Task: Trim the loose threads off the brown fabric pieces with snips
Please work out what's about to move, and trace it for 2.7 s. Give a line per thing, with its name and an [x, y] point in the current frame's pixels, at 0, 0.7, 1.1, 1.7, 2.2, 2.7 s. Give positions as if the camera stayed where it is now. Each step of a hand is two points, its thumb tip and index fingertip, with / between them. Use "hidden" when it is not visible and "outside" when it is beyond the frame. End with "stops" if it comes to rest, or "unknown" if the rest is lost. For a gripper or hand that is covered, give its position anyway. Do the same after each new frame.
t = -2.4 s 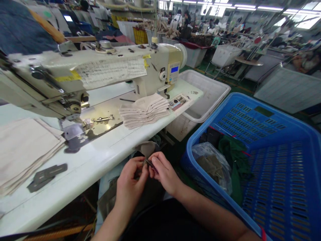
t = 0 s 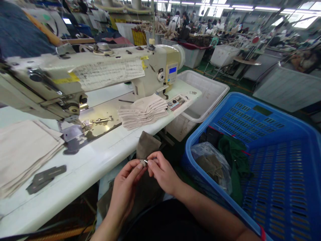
small thread snips: [148, 162] [148, 163] [149, 166] [152, 165] [154, 164] [162, 163]
brown fabric piece: [147, 149] [148, 149] [148, 150] [145, 154] [145, 162] [151, 164]
left hand: [144, 164]/[143, 163] [143, 165]/[142, 164] [143, 168]/[143, 168] [142, 171]/[143, 171] [143, 182]/[143, 183] [143, 176]/[143, 182]
right hand: [148, 161]/[147, 162] [147, 161]/[148, 164] [147, 160]/[150, 166] [142, 163]/[148, 174] [144, 171]/[155, 171] [148, 171]/[156, 167]

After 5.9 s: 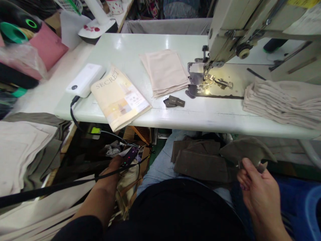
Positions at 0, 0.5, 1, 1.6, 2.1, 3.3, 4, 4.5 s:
small thread snips: [262, 166] [264, 162] [281, 163] [302, 163] [289, 163] [277, 164] [285, 167] [302, 166]
brown fabric piece: [246, 151] [248, 148] [259, 146] [283, 143] [285, 144] [279, 146] [273, 149] [267, 147]
small olive label with white backing: hidden hidden hidden [274, 157] [277, 154] [266, 157] [260, 154] [252, 147]
right hand: [239, 158]/[252, 173] [243, 155]/[250, 168] [260, 150]/[257, 148] [291, 149]/[276, 150] [283, 148]/[266, 155] [289, 160]/[269, 163] [267, 158]/[270, 153] [294, 163]/[293, 154]

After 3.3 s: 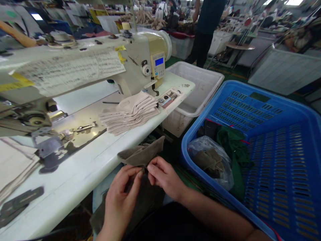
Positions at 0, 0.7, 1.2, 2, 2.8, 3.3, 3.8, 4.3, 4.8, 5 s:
small thread snips: [148, 171] [157, 164] [163, 153] [141, 172] [159, 164] [167, 151] [160, 159] [152, 168] [243, 155] [230, 162]
brown fabric piece: [143, 155] [142, 160] [141, 161] [142, 154] [140, 158] [156, 156] [148, 171] [133, 171] [217, 149] [219, 158]
small olive label with white backing: [142, 171] [137, 175] [129, 174] [134, 174] [132, 177] [117, 178] [119, 183] [133, 178] [145, 175] [141, 179]
left hand: [143, 173]/[143, 172] [139, 179]/[137, 182] [131, 173]/[128, 180] [134, 174]/[130, 180] [132, 176]/[129, 183] [114, 176]/[111, 185] [119, 180]/[122, 177] unknown
right hand: [147, 165]/[150, 171] [142, 172]/[144, 164] [157, 157]/[157, 148] [140, 167]/[142, 174] [144, 164]/[151, 157] [152, 151]/[158, 154] [146, 161]/[150, 162] [140, 175]/[145, 174] [227, 153]/[230, 151] [211, 152]/[211, 145]

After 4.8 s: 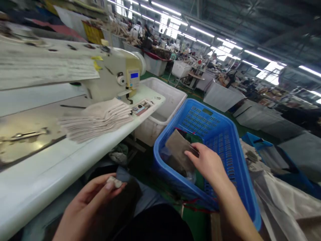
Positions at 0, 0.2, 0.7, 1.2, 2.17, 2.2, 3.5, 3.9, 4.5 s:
small thread snips: [196, 151] [187, 155] [119, 179] [110, 184] [114, 184] [114, 184] [116, 184] [117, 185] [120, 180]
brown fabric piece: [180, 149] [181, 155] [185, 174] stops
small olive label with white backing: [115, 182] [111, 187] [100, 188] [99, 192] [100, 189] stops
left hand: [118, 186]/[114, 177] [111, 188]/[110, 181] [88, 205]/[97, 200] [100, 185]/[100, 191] [104, 186]/[100, 191] [105, 186]/[100, 191] stops
right hand: [187, 151]/[189, 149] [175, 150]/[175, 145] [96, 193]/[106, 191] [111, 174]/[110, 185] [111, 187]/[108, 185] [111, 187]/[108, 185] [111, 187]/[108, 185] stops

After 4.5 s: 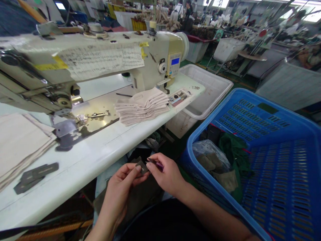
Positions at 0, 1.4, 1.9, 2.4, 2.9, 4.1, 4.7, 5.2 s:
small thread snips: [155, 163] [151, 167] [151, 167] [156, 166] [151, 166] [173, 149] [176, 148] [169, 153]
small olive label with white backing: [142, 167] [141, 165] [141, 164] [142, 165] [148, 165] [163, 154] [161, 150] [154, 160]
left hand: [145, 166]/[140, 169] [144, 168]/[138, 171] [146, 167]/[140, 171] [144, 167]/[137, 173] [151, 167]/[147, 169] [163, 150]/[161, 148] [157, 148]/[161, 150] [154, 157]/[152, 160]
right hand: [148, 165]/[147, 163] [148, 168]/[144, 162] [148, 167]/[145, 162] [145, 168]/[147, 165] [152, 167]/[149, 165] [165, 148]/[166, 151] [165, 146]/[165, 150] [161, 151]/[167, 158]

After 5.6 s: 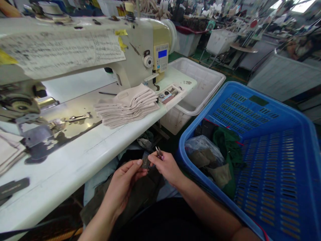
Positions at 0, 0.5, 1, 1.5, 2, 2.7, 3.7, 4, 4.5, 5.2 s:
small thread snips: [160, 154] [158, 153] [159, 156] [155, 162] [161, 155] [153, 167] [151, 170] [152, 169] [148, 174] [152, 166]
small olive label with white backing: [145, 163] [144, 161] [143, 162] [144, 163] [141, 162] [141, 159] outside [2, 193] stops
brown fabric piece: hidden hidden hidden hidden hidden hidden [115, 220] [115, 220] [115, 220] [133, 197]
left hand: [146, 163]/[144, 164] [147, 167]/[143, 166] [142, 163]/[143, 165] [145, 166]/[143, 166] [142, 165]/[140, 164] [141, 165]/[140, 163] outside outside unknown
right hand: [148, 156]/[151, 164] [147, 152]/[149, 163] [144, 161]/[145, 157] [149, 160]/[145, 160] [157, 153]/[156, 157] [146, 166]/[148, 170] [139, 170]/[144, 176] [141, 169]/[145, 175] [137, 176]/[138, 176] [140, 165]/[138, 168]

